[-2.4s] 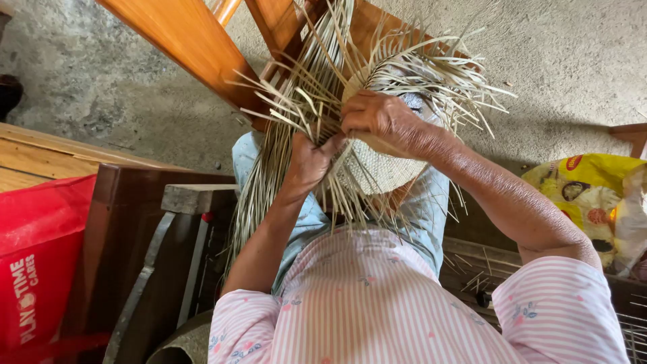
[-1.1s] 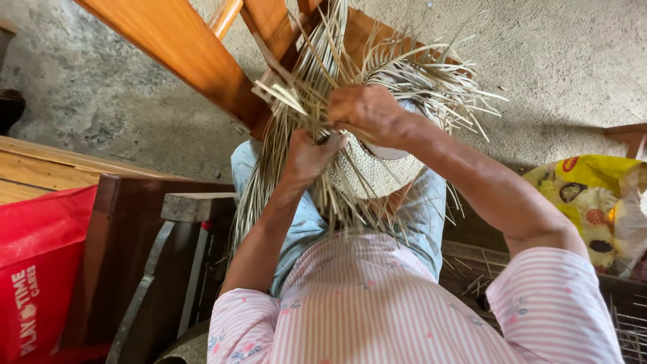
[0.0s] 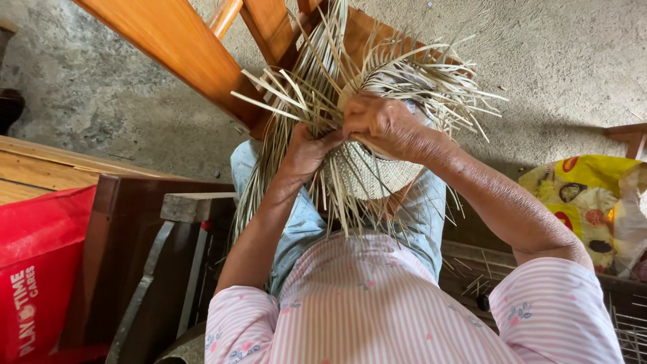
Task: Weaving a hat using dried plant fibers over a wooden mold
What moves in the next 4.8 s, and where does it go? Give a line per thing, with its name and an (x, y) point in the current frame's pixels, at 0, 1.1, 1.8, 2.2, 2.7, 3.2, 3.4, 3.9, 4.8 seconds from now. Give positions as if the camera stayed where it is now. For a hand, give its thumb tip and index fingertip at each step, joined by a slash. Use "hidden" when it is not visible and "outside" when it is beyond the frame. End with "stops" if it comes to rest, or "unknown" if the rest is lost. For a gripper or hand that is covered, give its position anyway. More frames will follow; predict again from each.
left hand: (349, 132)/(348, 119) (355, 125)/(352, 123) (344, 131)/(347, 111) (354, 125)/(350, 120) (347, 124)/(347, 108) (353, 120)/(352, 119) (353, 118)/(353, 112) (344, 118)/(348, 114) (318, 97)/(297, 82)
right hand: (346, 136)/(345, 138) (351, 124)/(361, 129) (341, 132)/(350, 129) (337, 95)/(342, 104) (339, 120)/(347, 101) (367, 145)/(373, 146) (372, 117)/(381, 123) (321, 69)/(321, 77) (320, 207)/(339, 205)

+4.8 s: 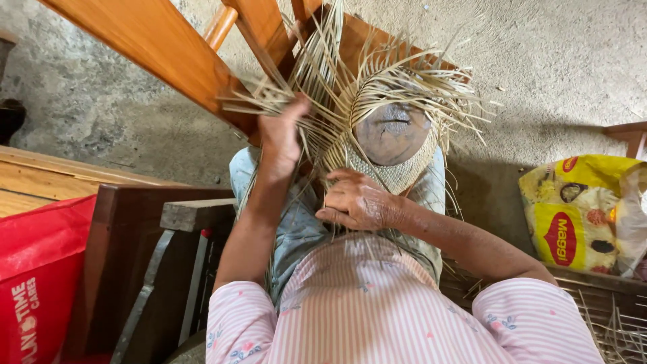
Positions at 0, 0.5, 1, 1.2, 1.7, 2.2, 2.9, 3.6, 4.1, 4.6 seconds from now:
single dried fiber strand: hidden hidden hidden hidden hidden hidden hidden (266, 191) (267, 226) (289, 174)
left hand: (313, 104)/(293, 89) (297, 136)/(300, 134) (339, 151)/(326, 141) (343, 150)/(331, 139) (343, 155)/(326, 139) (295, 126)/(296, 128) (315, 181)/(304, 180) (297, 171)/(297, 165) (275, 243)/(270, 246) (218, 179)/(211, 187)
right hand: (316, 215)/(336, 212) (321, 204)/(328, 206) (365, 204)/(343, 213) (402, 132)/(404, 136) (399, 115)/(401, 130) (337, 189)/(337, 184) (347, 174)/(351, 176) (350, 172)/(351, 173) (319, 248)/(300, 228) (455, 164)/(443, 167)

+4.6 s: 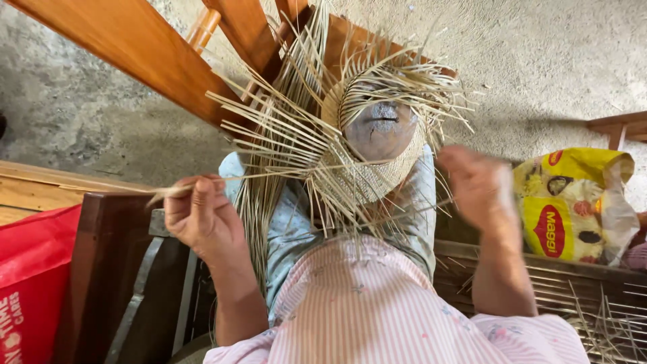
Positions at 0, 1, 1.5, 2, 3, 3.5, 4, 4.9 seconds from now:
single dried fiber strand: (278, 174) (299, 182) (318, 160) (311, 181) (300, 177) (292, 175) (308, 185) (308, 182)
left hand: (205, 182)/(199, 190) (270, 190)/(267, 188) (272, 183)/(256, 161) (276, 194)/(253, 161) (268, 184)/(266, 185) (259, 187)/(258, 190) (304, 172)/(306, 182) (281, 189)/(278, 193)

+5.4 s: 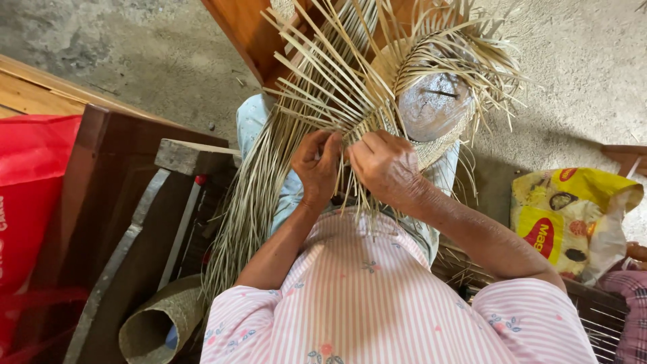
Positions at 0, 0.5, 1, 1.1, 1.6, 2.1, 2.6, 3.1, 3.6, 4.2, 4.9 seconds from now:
left hand: (334, 134)/(333, 135) (340, 137)/(336, 134) (330, 136)/(331, 136) (331, 137)/(330, 137) (329, 145)/(329, 141) (339, 145)/(338, 140) (346, 139)/(342, 139) (340, 129)/(341, 132) (346, 135)/(340, 137) (357, 130)/(358, 146) (340, 124)/(346, 123)
right hand: (354, 149)/(364, 159) (362, 119)/(369, 129) (414, 108)/(415, 95) (393, 128)/(395, 105) (333, 135)/(341, 137) (331, 128)/(341, 133) (338, 133)/(346, 139) (357, 120)/(356, 140) (337, 120)/(346, 126) (350, 119)/(348, 123) (353, 125)/(357, 137)

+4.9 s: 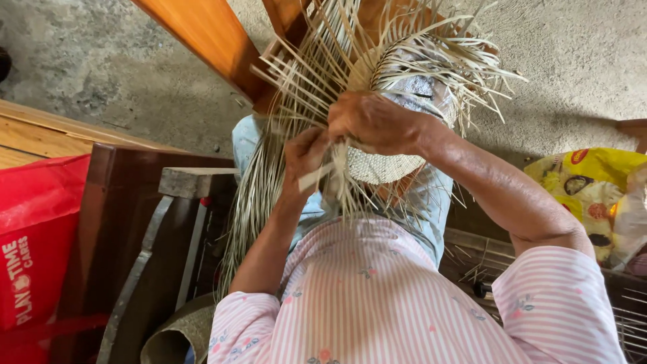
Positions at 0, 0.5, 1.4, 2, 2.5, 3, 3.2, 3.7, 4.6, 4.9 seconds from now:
left hand: (322, 138)/(329, 135) (332, 139)/(334, 144) (341, 143)/(336, 133) (339, 135)/(343, 134) (319, 129)/(330, 136) (335, 134)/(344, 136) (328, 134)/(342, 125) (354, 124)/(350, 115) (347, 123)/(347, 101) (351, 124)/(344, 110)
right hand: (334, 137)/(340, 148) (335, 127)/(341, 135) (328, 125)/(333, 131) (332, 118)/(336, 127) (341, 125)/(345, 137) (337, 111)/(337, 118) (345, 124)/(348, 132) (336, 113)/(339, 116) (341, 111)/(343, 111) (338, 114)/(344, 113)

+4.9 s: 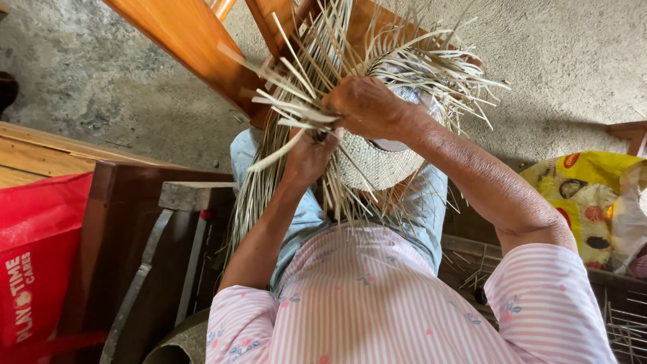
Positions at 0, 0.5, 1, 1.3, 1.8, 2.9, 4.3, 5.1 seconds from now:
left hand: (343, 132)/(336, 120) (341, 133)/(338, 119) (345, 130)/(344, 122) (342, 132)/(343, 120) (352, 126)/(348, 115) (338, 123)/(343, 109) (351, 120)/(348, 105) (355, 107)/(355, 99)
right hand: (331, 123)/(336, 122) (342, 112)/(343, 118) (344, 123)/(349, 125) (343, 116)/(348, 121) (340, 110)/(345, 113) (340, 113)/(354, 113) (355, 119)/(367, 121) (370, 80)/(373, 85)

